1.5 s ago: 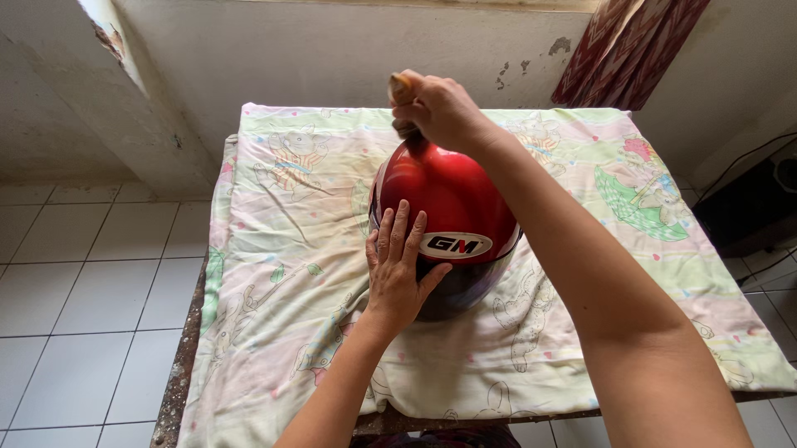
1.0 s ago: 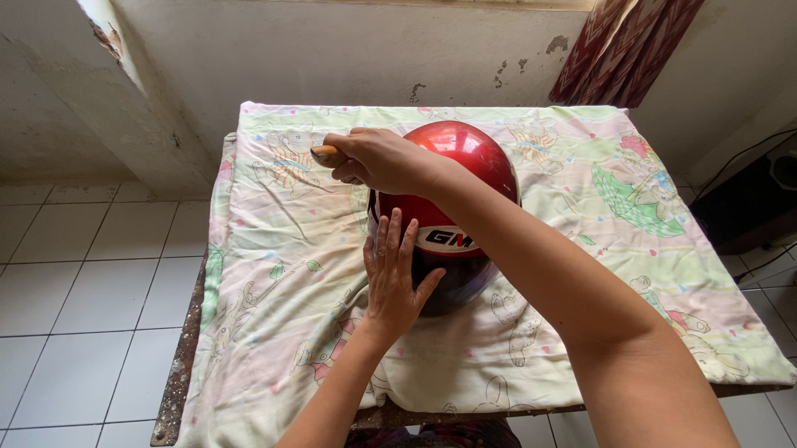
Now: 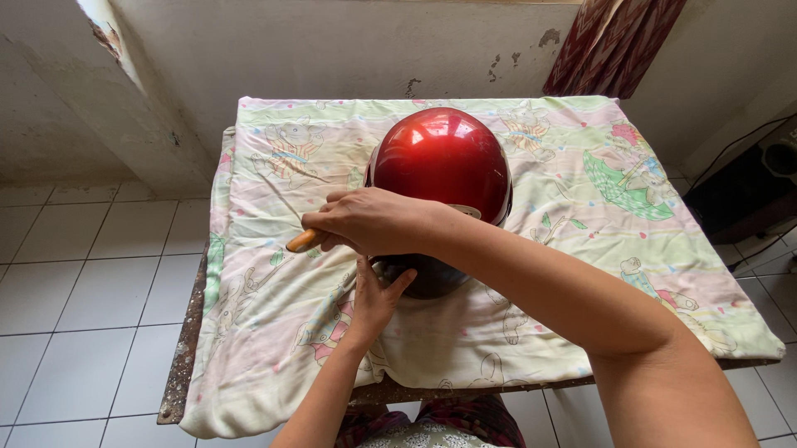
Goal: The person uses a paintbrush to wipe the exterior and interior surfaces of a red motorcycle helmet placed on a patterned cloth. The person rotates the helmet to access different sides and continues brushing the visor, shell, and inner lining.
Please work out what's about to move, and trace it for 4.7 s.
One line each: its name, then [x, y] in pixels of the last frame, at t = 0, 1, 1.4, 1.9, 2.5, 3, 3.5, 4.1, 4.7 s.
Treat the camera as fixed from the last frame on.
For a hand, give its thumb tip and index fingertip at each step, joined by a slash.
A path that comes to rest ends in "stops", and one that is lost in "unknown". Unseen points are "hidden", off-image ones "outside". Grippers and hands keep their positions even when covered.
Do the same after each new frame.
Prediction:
wooden-handled paintbrush: [311, 238] [368, 292] [414, 256] [455, 263] [470, 278] [479, 287] [521, 282] [582, 256] [585, 249]
left hand: [414, 272]/[374, 239] [394, 285]/[382, 259] [395, 281]/[365, 249] [400, 282]/[373, 254] [397, 284]/[372, 255] [386, 275]/[373, 262] [387, 276]/[380, 262] [385, 274]/[381, 260] [382, 273]/[384, 258]
right hand: [332, 249]/[327, 230] [366, 330]/[353, 322] [412, 271]/[418, 261] [460, 271]/[468, 259] [473, 286]/[476, 274] [484, 293]/[489, 282] [537, 292]/[545, 280] [614, 262]/[621, 248] [631, 247]/[622, 242]

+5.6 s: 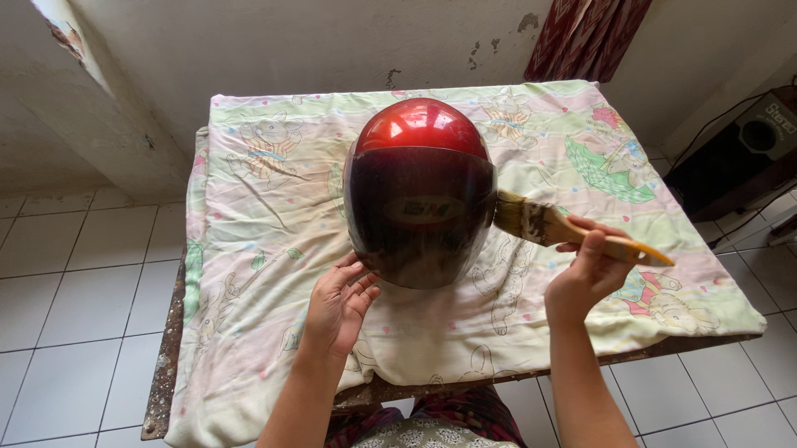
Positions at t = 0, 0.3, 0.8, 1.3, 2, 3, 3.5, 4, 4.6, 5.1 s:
wooden-handled paintbrush: [570, 231] [538, 276] [579, 231] [485, 210] [482, 286] [570, 269] [562, 241] [569, 218] [567, 189] [543, 248]
right hand: [598, 232]/[602, 230] [556, 293]/[573, 286] [603, 233]/[605, 232] [490, 229]/[506, 223] [483, 318]/[503, 310] [619, 271]/[612, 265] [582, 237]/[582, 236] [587, 215]/[592, 213] [579, 183]/[585, 181] [549, 253]/[568, 251]

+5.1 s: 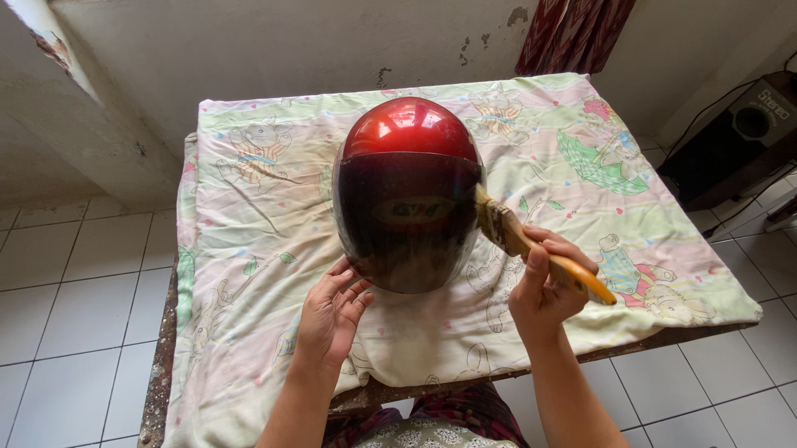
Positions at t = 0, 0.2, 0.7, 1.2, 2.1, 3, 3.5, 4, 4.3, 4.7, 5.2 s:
wooden-handled paintbrush: [529, 245] [528, 255] [545, 232] [502, 232] [444, 212] [353, 183] [319, 176] [297, 193] [290, 143] [277, 178] [289, 123]
left hand: [345, 272]/[358, 252] [346, 273]/[358, 253] [347, 275]/[357, 254] [350, 277]/[359, 258] [351, 278]/[359, 262] [328, 269]/[358, 264] stops
right hand: [535, 250]/[554, 247] [549, 266]/[565, 256] [556, 231]/[569, 228] [528, 227]/[537, 220] [451, 199]/[450, 196] [343, 182]/[365, 152] [308, 185]/[315, 153] [292, 206]/[303, 191] [287, 159]/[297, 144] [279, 196]/[292, 188] [285, 139]/[295, 136]

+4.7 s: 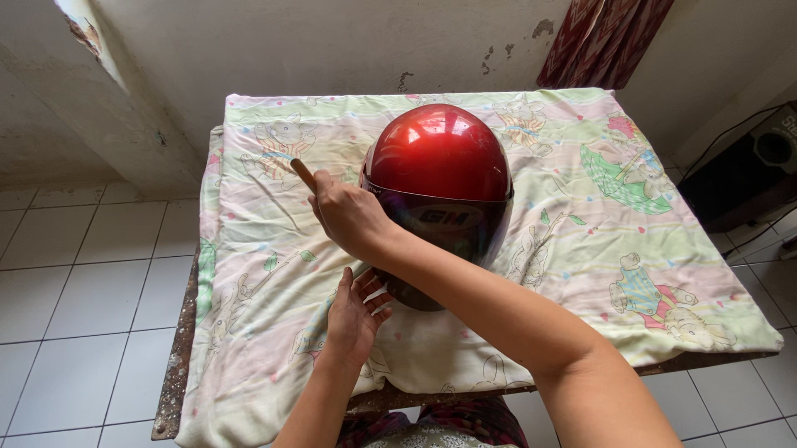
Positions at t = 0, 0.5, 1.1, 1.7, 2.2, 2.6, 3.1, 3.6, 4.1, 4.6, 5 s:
wooden-handled paintbrush: [309, 178] [324, 124] [358, 125] [532, 187] [529, 240] [493, 273] [572, 247] [569, 246] [569, 240] [583, 268] [515, 319]
left hand: [345, 270]/[378, 270] [349, 270]/[379, 268] [349, 271]/[379, 268] [347, 272]/[379, 269] [350, 274]/[379, 271] [355, 275]/[384, 276] [364, 278]/[385, 276] [371, 282]/[384, 278] [377, 285]/[389, 281] [383, 288]/[388, 287] [376, 284]/[391, 283]
right hand: [310, 197]/[322, 189] [319, 140]/[329, 137] [344, 114]/[360, 103] [555, 163]/[562, 159] [561, 233]/[562, 224] [514, 270]/[515, 260] [614, 247]/[610, 239] [609, 243]/[604, 238] [587, 236]/[593, 233] [599, 264]/[604, 262] [525, 327]/[537, 316]

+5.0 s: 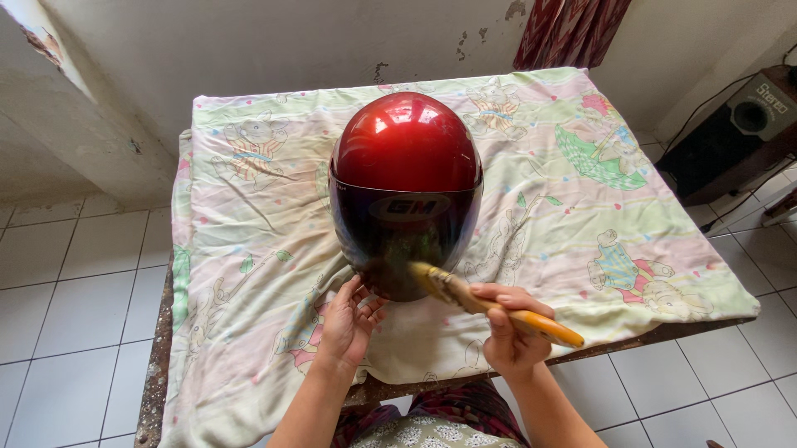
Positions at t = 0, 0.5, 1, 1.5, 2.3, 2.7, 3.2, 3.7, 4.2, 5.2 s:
wooden-handled paintbrush: [486, 302] [470, 285] [464, 276] [476, 287] [542, 259] [542, 254] [540, 230] [479, 219] [465, 204] [474, 164]
left hand: [354, 277]/[370, 275] [350, 277]/[368, 271] [349, 278]/[367, 274] [348, 277]/[367, 274] [353, 277]/[370, 277] [355, 276]/[371, 274] [358, 278]/[371, 275] [364, 281]/[372, 275] [369, 284]/[368, 268] [385, 260]/[354, 213]
right hand: [495, 310]/[507, 299] [485, 287]/[494, 276] [472, 282]/[481, 268] [490, 287]/[493, 274] [557, 256]/[557, 244] [559, 247]/[559, 239] [551, 238]/[563, 226] [480, 232]/[496, 225] [461, 217]/[469, 216] [469, 173]/[480, 167]

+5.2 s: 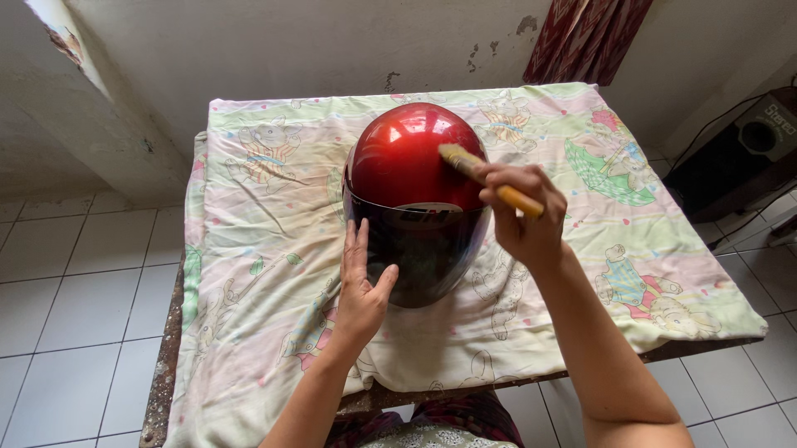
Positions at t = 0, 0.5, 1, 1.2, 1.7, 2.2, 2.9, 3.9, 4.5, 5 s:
wooden-handled paintbrush: [486, 177] [430, 219] [453, 149] [407, 189] [409, 180] [486, 198] [562, 188] [534, 129] [507, 114] [480, 101]
left hand: [393, 269]/[363, 221] [406, 256]/[386, 204] [402, 264]/[381, 212] [402, 266]/[380, 217] [399, 269]/[370, 222] [405, 268]/[386, 219] stops
right hand: [481, 186]/[492, 180] [418, 242]/[429, 226] [443, 157]/[451, 146] [396, 208]/[399, 197] [406, 172]/[411, 165] [500, 189]/[498, 175] [567, 180]/[572, 175] [538, 110]/[545, 109] [502, 102]/[510, 99] [471, 90]/[479, 85]

